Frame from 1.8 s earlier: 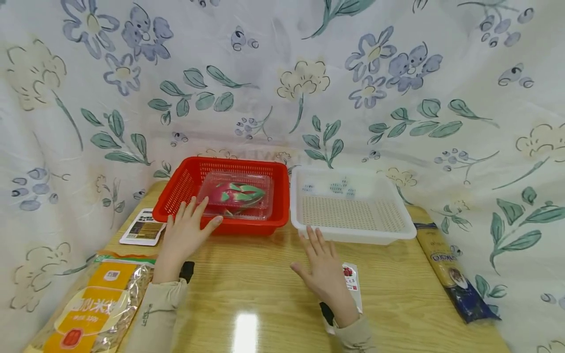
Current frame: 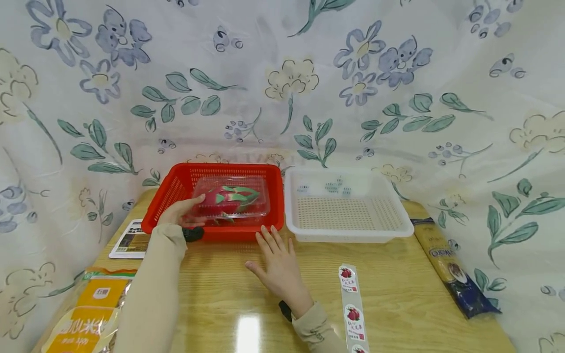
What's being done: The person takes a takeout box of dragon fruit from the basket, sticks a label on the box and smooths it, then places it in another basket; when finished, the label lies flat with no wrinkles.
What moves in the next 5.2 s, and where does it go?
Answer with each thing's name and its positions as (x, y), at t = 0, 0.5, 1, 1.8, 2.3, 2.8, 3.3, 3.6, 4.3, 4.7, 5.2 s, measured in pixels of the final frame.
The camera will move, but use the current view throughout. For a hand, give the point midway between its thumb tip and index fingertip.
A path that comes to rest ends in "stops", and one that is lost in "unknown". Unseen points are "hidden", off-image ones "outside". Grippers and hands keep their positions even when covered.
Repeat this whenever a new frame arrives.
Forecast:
clear plastic box of dragon fruit: (231, 198) (228, 198) (227, 186) (241, 189) (264, 233) (273, 282) (272, 298) stops
left hand: (195, 199) (191, 197) (188, 186) (196, 192) (216, 239) (227, 287) (225, 300) (225, 299) (227, 292) (235, 300) (235, 303)

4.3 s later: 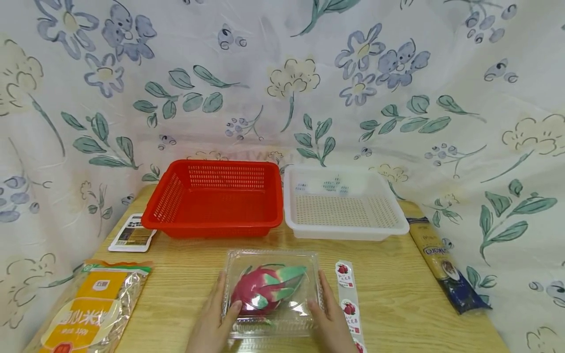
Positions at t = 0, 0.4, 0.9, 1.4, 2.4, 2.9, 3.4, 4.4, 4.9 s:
white backing strip of fruit labels: (349, 307) (349, 307) (349, 307) (348, 304) (342, 295) (324, 305) (321, 308) (361, 291) (359, 310)
dragon fruit sticker label: (344, 275) (344, 275) (344, 275) (344, 273) (333, 259) (301, 290) (298, 295) (304, 313) (277, 284)
left hand: (227, 286) (235, 293) (235, 296) (235, 296) (286, 298) (296, 296) (294, 300) (293, 306) (268, 286)
right hand: (310, 283) (344, 288) (350, 290) (344, 296) (339, 285) (319, 304) (316, 306) (358, 283) (359, 300)

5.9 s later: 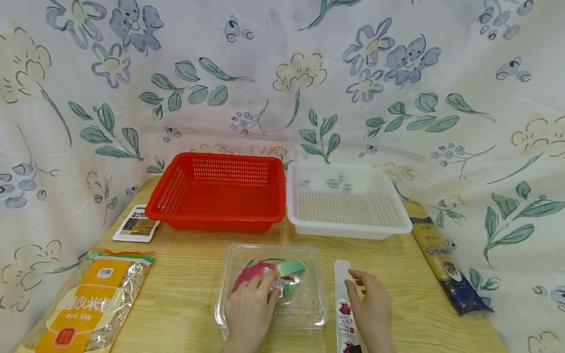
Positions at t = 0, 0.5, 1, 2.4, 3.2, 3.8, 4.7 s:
clear plastic box of dragon fruit: (274, 283) (274, 283) (274, 283) (274, 283) (270, 282) (272, 285) (288, 256)
dragon fruit sticker label: (277, 285) (275, 283) (274, 278) (273, 275) (273, 278) (275, 279) (290, 249)
left hand: (272, 284) (268, 283) (261, 283) (244, 265) (244, 287) (251, 306) (259, 269)
right hand: (342, 278) (284, 300) (277, 300) (285, 272) (297, 284) (296, 295) (314, 275)

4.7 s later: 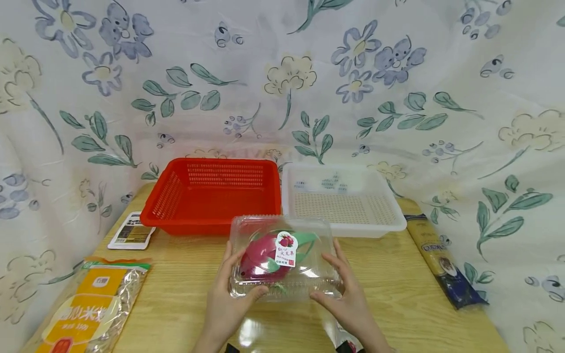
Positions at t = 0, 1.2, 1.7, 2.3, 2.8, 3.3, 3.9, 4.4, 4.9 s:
clear plastic box of dragon fruit: (283, 256) (341, 205) (345, 197) (345, 191) (345, 185) (346, 186) (341, 192) (334, 200) (332, 200)
dragon fruit sticker label: (285, 249) (342, 200) (348, 189) (346, 179) (350, 173) (347, 177) (343, 182) (336, 194) (337, 194)
left hand: (255, 271) (286, 196) (293, 182) (295, 177) (303, 174) (301, 180) (300, 183) (300, 197) unknown
right hand: (309, 275) (362, 232) (364, 219) (363, 217) (355, 223) stops

